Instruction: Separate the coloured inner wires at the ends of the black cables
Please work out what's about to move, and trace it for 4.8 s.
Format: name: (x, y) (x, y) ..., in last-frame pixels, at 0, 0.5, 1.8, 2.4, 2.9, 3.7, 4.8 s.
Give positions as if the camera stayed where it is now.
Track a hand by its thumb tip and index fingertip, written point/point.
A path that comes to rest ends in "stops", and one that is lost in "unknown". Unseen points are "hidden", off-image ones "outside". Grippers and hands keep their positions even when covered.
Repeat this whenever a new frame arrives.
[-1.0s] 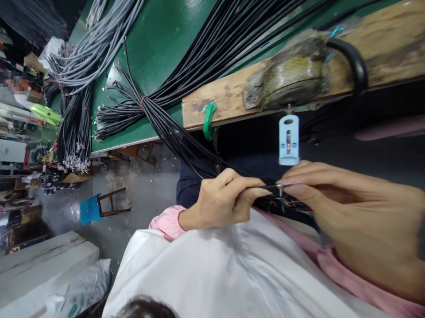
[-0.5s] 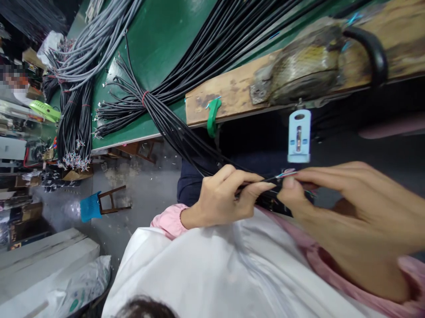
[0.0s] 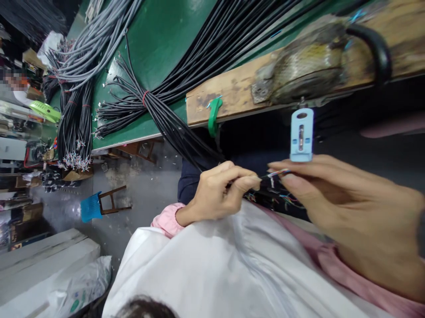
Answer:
black cable with coloured inner wires: (264, 178) (270, 183) (261, 189) (262, 192) (264, 190) (265, 191) (261, 189)
left hand: (262, 178)/(258, 188) (267, 188)/(283, 175) (236, 190)/(261, 207) (233, 193)/(266, 210) (252, 200)/(274, 192) (256, 198)/(264, 180) (257, 197)/(250, 170)
right hand: (278, 173)/(271, 174) (272, 179)/(273, 188) (272, 182)/(268, 193) (277, 187)/(267, 195) (281, 181)/(274, 189) (275, 187)/(272, 198) (276, 185)/(275, 191)

